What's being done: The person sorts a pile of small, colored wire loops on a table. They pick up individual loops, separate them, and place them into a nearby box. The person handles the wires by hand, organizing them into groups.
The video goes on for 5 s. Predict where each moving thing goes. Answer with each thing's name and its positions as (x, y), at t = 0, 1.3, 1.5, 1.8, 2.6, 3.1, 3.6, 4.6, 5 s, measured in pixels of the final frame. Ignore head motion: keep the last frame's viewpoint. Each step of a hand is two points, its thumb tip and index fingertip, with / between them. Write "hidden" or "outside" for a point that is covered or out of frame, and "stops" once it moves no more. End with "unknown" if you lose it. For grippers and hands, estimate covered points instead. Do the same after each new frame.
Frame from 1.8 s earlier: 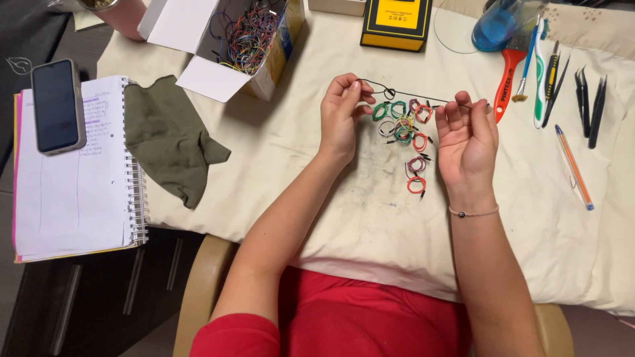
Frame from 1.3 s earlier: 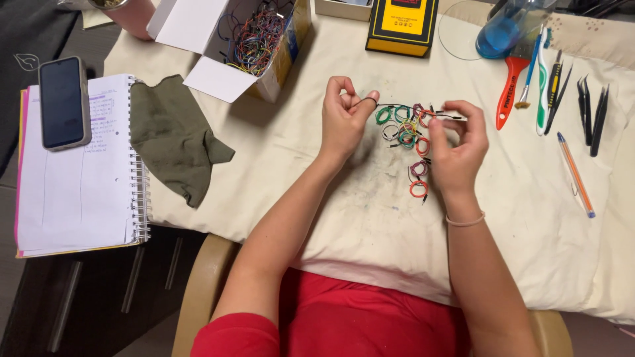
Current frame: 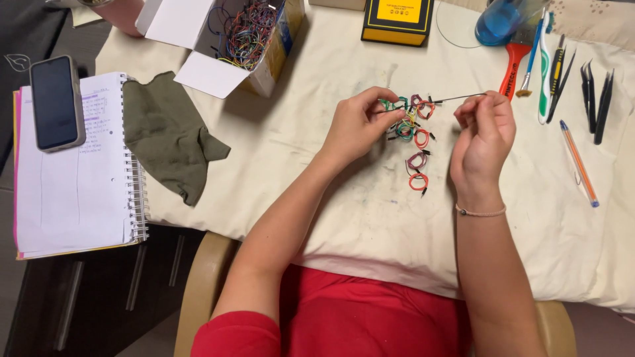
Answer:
black jumper wire: (427, 103) (405, 132) (410, 129) (416, 127) (407, 123) (405, 119) (357, 88) hidden hidden
yellow jumper wire: (408, 122) hidden hidden hidden hidden hidden (382, 79) (365, 48) (365, 48)
left hand: (397, 112)/(396, 103) (404, 116)/(406, 109) (403, 120)/(410, 117) (407, 121)/(408, 120) (400, 117)/(406, 111) (399, 111)/(404, 106) (368, 86)/(372, 88) (236, 39)/(242, 39) (242, 25)/(245, 16)
right hand: (488, 94)/(482, 98) (409, 127)/(416, 127) (405, 130)/(412, 131) (418, 123)/(422, 123) (412, 130)/(415, 130) (412, 121)/(414, 126) (468, 135)/(451, 145) (436, 112)/(431, 108) (410, 122)/(411, 113)

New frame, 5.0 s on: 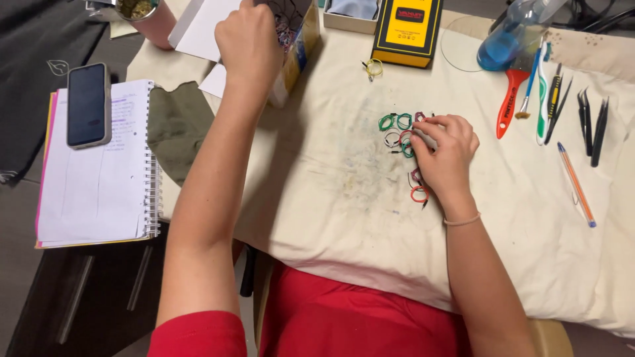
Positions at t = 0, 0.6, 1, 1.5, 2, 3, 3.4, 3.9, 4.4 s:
red jumper wire: (407, 137) (422, 121) (419, 126) (421, 126) (422, 115) (419, 131) (419, 137) (354, 107) (275, 31)
left hand: (262, 42)/(266, 34) (417, 126)/(418, 119) (410, 127)/(422, 120) (411, 128)/(417, 114) (383, 103)/(386, 102) (415, 134)/(416, 125) (417, 142)/(418, 129) (338, 84)/(337, 82) (265, 45)/(271, 40)
right hand: (413, 136)/(414, 128) (427, 127)/(434, 123) (419, 130)/(420, 119) (424, 132)/(429, 132) (475, 121)/(478, 118) (421, 135)/(414, 128) (417, 142)/(415, 151) (408, 140)/(405, 131) (412, 136)/(410, 129)

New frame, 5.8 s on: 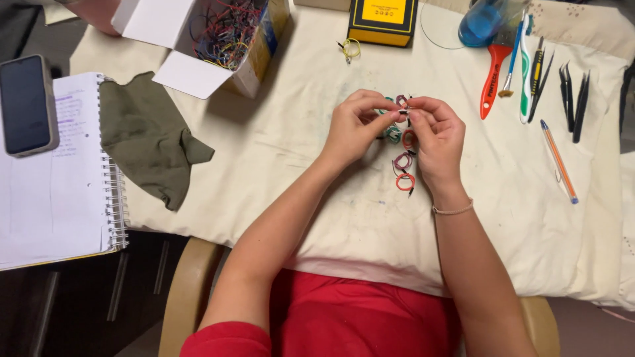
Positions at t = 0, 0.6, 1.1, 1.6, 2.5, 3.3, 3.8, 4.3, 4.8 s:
white jumper wire: (402, 112) (407, 109) (391, 111) (407, 113) (380, 84) hidden hidden hidden (227, 31)
green jumper wire: (385, 105) (385, 105) (385, 105) (385, 105) (385, 105) (385, 105) (385, 105) (404, 105) (420, 108)
left hand: (398, 114)/(398, 106) (387, 103)/(390, 102) (387, 100)/(386, 99) (398, 112)/(397, 113) (359, 87)/(368, 85) (221, 15)/(217, 1) (225, 53)/(234, 54) (218, 18)/(221, 16) (409, 121)/(414, 112)
right hand: (411, 113)/(410, 104) (440, 102)/(436, 101) (396, 125)/(401, 117) (400, 116)/(409, 112) (428, 118)/(427, 89) (411, 114)/(424, 86) (385, 132)/(373, 121) (400, 120)/(398, 114) (425, 108)/(434, 103)

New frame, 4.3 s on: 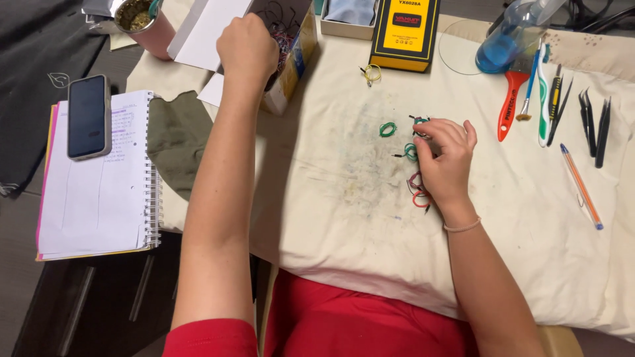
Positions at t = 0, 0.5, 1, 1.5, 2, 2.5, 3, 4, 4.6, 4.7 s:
green jumper wire: (421, 126) (436, 129) (429, 129) (417, 130) (422, 132) (421, 130) (416, 127) (412, 116) (419, 132) (426, 135)
left hand: (254, 46)/(257, 45) (425, 139)/(429, 131) (420, 129)/(427, 123) (413, 127)/(412, 111) (418, 134)/(421, 125) (408, 122)/(409, 120) (369, 101)/(375, 103) (329, 87)/(333, 91) (413, 128)/(413, 125) (420, 138)/(424, 132)
right hand: (417, 140)/(415, 133) (441, 128)/(450, 124) (426, 135)/(432, 117) (420, 136)/(424, 131) (424, 135)/(425, 127) (427, 131)/(432, 133) (451, 127)/(442, 133) (500, 117)/(494, 118) (421, 142)/(423, 134) (425, 141)/(427, 133)

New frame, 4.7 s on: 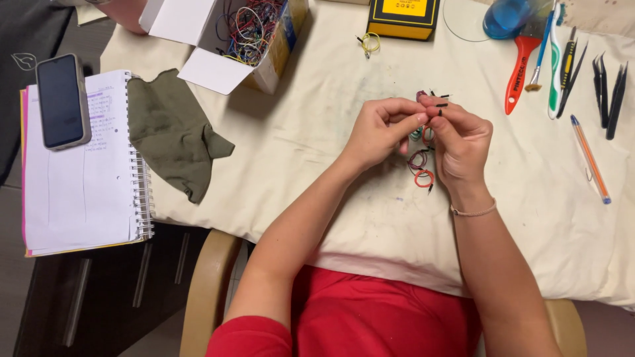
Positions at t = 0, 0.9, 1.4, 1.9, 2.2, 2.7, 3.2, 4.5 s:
yellow jumper wire: (370, 43) (370, 43) (370, 43) (371, 40) (406, 87) (407, 95) (412, 86) outside
green jumper wire: (433, 111) (289, 66) (225, 47) (245, 46) (245, 46) (245, 46) (245, 46) hidden
left hand: (424, 115)/(428, 108) (244, 27)/(243, 14) outside (371, 50)/(361, 49) (405, 90)/(399, 78) (398, 89)/(396, 90) (340, 60)/(348, 64) (259, 1)/(241, 3)
right hand: (429, 117)/(432, 108) (442, 109)/(442, 105) (454, 109)/(451, 99) (448, 109)/(447, 100) (426, 111)/(431, 93) (429, 110)/(439, 91) (499, 100)/(502, 86) (491, 96)/(492, 94)

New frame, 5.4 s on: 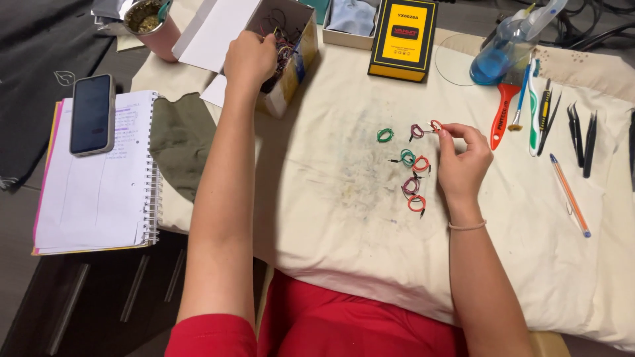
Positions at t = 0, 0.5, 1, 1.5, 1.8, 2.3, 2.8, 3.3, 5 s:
yellow jumper wire: (273, 36) (277, 44) (247, 43) (247, 43) (247, 43) (247, 43) (247, 43) (247, 43) hidden
orange jumper wire: (436, 126) (454, 133) (455, 125) (426, 132) (422, 136) (427, 130) (434, 127) (441, 130) hidden
purple-brown jumper wire: (417, 131) (417, 131) (417, 131) (417, 131) (417, 131) (417, 131) (417, 131) hidden (431, 134)
left hand: (268, 36)/(262, 57) (263, 50)/(245, 40) (346, 61)/(340, 55) (419, 133)/(423, 141) (413, 131)/(422, 136) (394, 114)/(405, 120) (356, 99)/(364, 112) (416, 126)/(425, 128) unknown
right hand: (445, 130)/(443, 128) (462, 128)/(462, 127) (462, 127)/(465, 127) (432, 136)/(439, 129) (432, 137)/(434, 128) (451, 131)/(453, 126) (491, 126)/(497, 122) (444, 133)/(461, 136) (440, 135)/(442, 131)

